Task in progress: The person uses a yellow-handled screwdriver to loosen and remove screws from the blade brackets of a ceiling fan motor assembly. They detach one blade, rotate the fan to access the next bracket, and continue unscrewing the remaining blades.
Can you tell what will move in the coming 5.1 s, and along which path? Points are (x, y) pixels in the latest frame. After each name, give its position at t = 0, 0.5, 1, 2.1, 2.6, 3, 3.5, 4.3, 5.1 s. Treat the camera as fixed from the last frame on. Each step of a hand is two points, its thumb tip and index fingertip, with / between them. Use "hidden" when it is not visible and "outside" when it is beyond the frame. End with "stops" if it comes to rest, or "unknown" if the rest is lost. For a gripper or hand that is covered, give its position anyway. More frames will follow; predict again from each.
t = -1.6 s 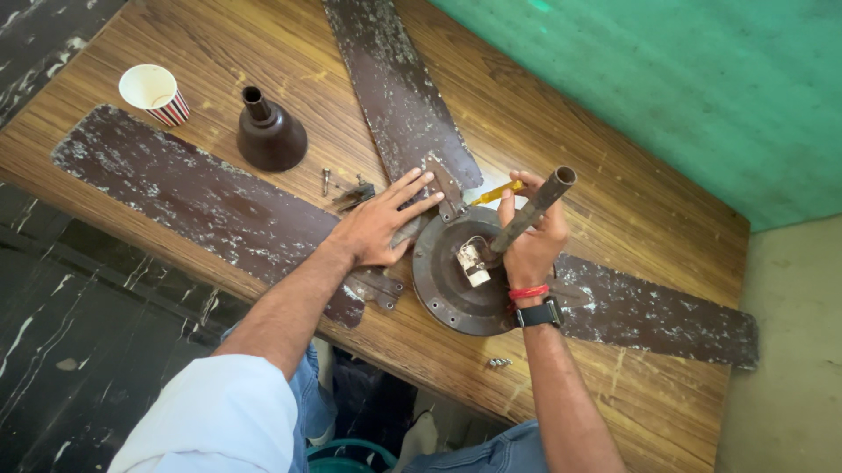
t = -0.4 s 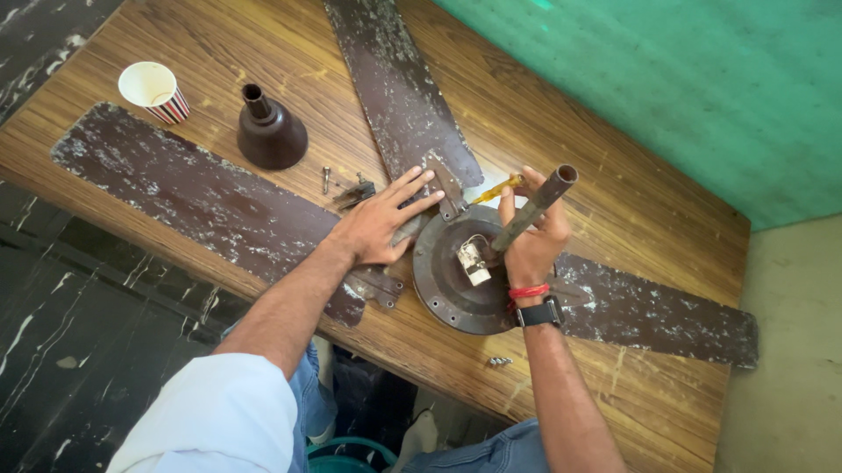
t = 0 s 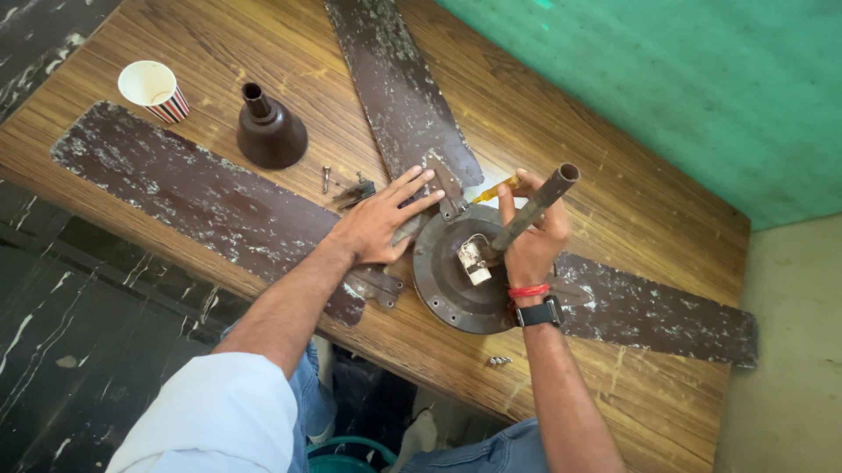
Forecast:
yellow-handled screwdriver: (493, 192) (495, 192) (495, 195) (532, 193) (500, 208) (498, 208) (508, 207) (550, 226) (555, 243)
left hand: (405, 239)/(443, 193) (405, 238)/(444, 193) (405, 239)/(444, 193) (405, 239)/(442, 192) (406, 239)/(443, 192) (407, 240)/(442, 190) (410, 238)/(426, 179) (414, 236)/(428, 182) (413, 236)/(427, 186)
right hand: (502, 188)/(522, 170) (509, 191)/(526, 169) (508, 190)/(524, 169) (543, 187)/(544, 164) (473, 212)/(477, 201) (473, 211)/(479, 208) (489, 205)/(495, 206) (537, 226)/(540, 218) (543, 244)/(548, 229)

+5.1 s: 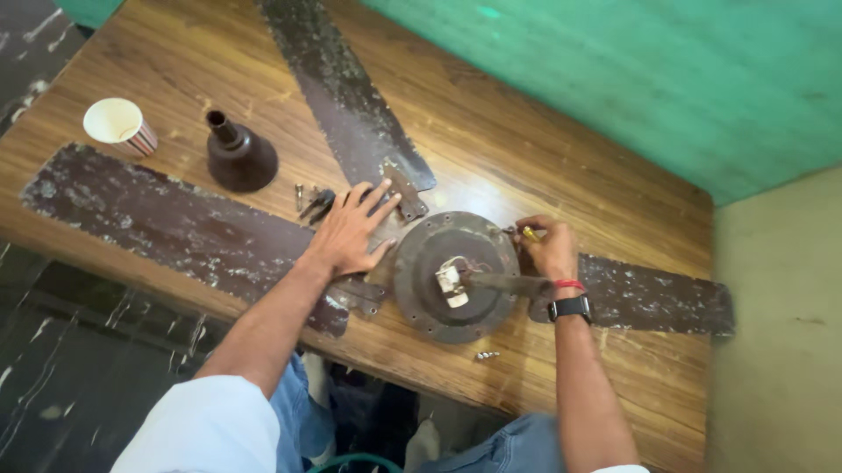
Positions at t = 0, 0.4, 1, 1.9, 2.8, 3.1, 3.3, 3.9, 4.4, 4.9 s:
yellow-handled screwdriver: (529, 234) (552, 240) (561, 297) hidden (552, 292) (539, 345) (532, 354) (551, 357) (559, 363) (551, 371)
round fan motor with downrod: (455, 276) (453, 269) (453, 269) (456, 264) (477, 307) (475, 307) (476, 311) (479, 314) (470, 280) (479, 277)
worn brown fan blade: (343, 96) (358, 119) stops
left hand: (389, 245)/(396, 195) (384, 245)/(396, 196) (393, 240)/(402, 195) (425, 226)/(415, 191) (555, 257)/(541, 248) (539, 275)/(542, 261) (531, 279)/(543, 262) (514, 270)/(542, 261) (514, 179)/(508, 167) (545, 187)/(499, 152)
right hand: (517, 236)/(520, 221) (538, 242)/(544, 228) (546, 294)/(547, 281) (523, 247)/(520, 235) (530, 300)/(527, 290) (520, 355)/(517, 345) (514, 361)/(511, 351) (531, 357)/(531, 339) (537, 357)/(539, 349) (546, 355)/(549, 354)

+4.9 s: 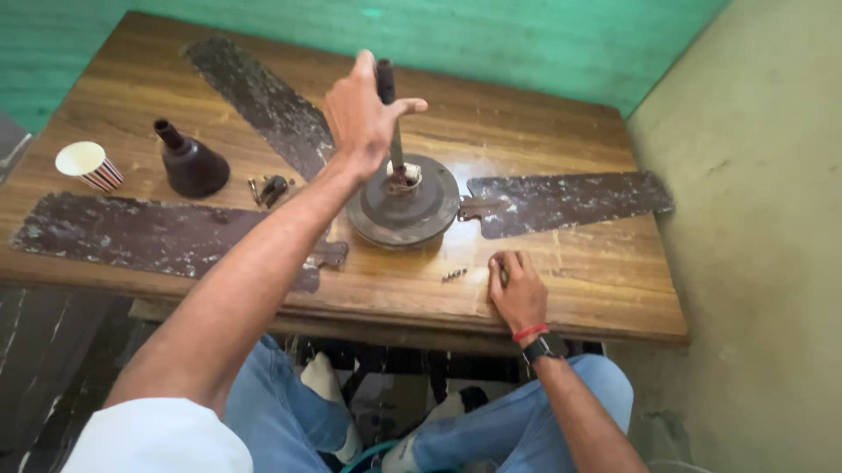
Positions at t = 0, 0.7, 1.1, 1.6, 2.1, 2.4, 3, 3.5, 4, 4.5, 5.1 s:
round fan motor with downrod: (403, 198) (412, 188) (408, 184) (401, 172) (412, 174) stops
left hand: (426, 101)/(375, 81) (430, 102)/(401, 81) (430, 103)/(416, 50) (450, 108)/(431, 64) (441, 107)/(443, 70) (442, 130)/(404, 112) (434, 111)/(440, 75) (447, 96)/(413, 86) (441, 95)/(420, 68) (425, 94)/(442, 64) (453, 90)/(435, 80)

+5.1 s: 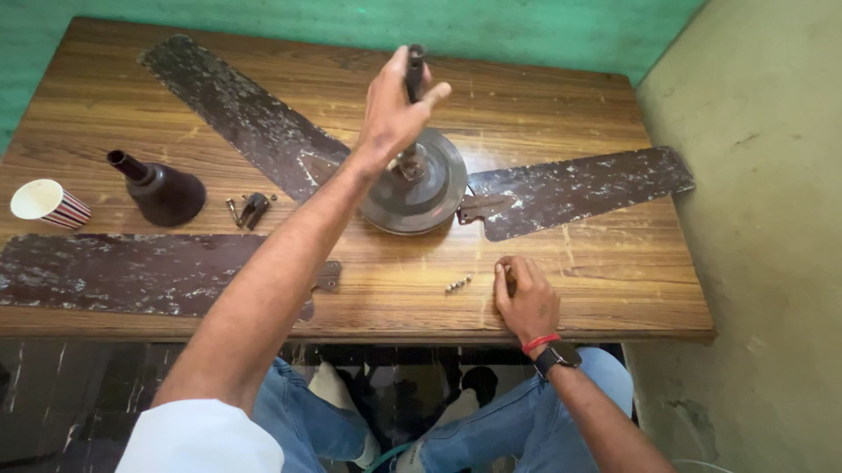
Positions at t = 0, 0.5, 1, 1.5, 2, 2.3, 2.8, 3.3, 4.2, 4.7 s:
round fan motor with downrod: (410, 180) (405, 177) (405, 175) (400, 174) (401, 176) (398, 174) (401, 175) (401, 174) (396, 191) (401, 190)
left hand: (447, 85)/(426, 76) (416, 113)/(431, 74) (437, 91)/(438, 80) (431, 90)/(423, 88) (446, 102)/(419, 90) (432, 101)/(423, 95) (434, 98)/(417, 88) (403, 77)/(409, 51) (400, 107)/(406, 81) (416, 107)/(383, 96)

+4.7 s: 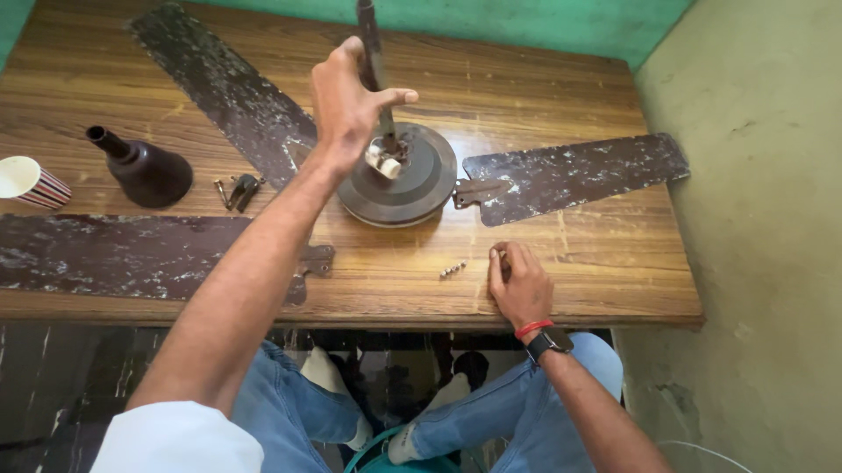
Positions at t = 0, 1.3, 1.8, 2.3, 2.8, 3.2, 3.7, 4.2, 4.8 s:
yellow-handled screwdriver: hidden hidden hidden hidden hidden (516, 221) (488, 196) (483, 191) (493, 175)
round fan motor with downrod: (396, 173) (402, 167) (395, 170) (396, 160) (391, 157) (398, 152) (406, 159) (402, 158) (394, 161)
left hand: (413, 87)/(378, 74) (394, 93)/(377, 83) (415, 126)/(408, 120) (418, 134)/(415, 118) (409, 152)/(412, 128) (407, 153)/(410, 124) (424, 208)/(416, 135) (429, 211)/(413, 134) (438, 198)/(401, 145)
right hand: (494, 252)/(498, 251) (493, 255)/(496, 255) (493, 254)/(497, 254) (499, 250)/(501, 247) (495, 250)/(499, 250) (497, 207)/(496, 201) (472, 205)/(471, 177) (466, 207)/(469, 175) (470, 188)/(473, 153)

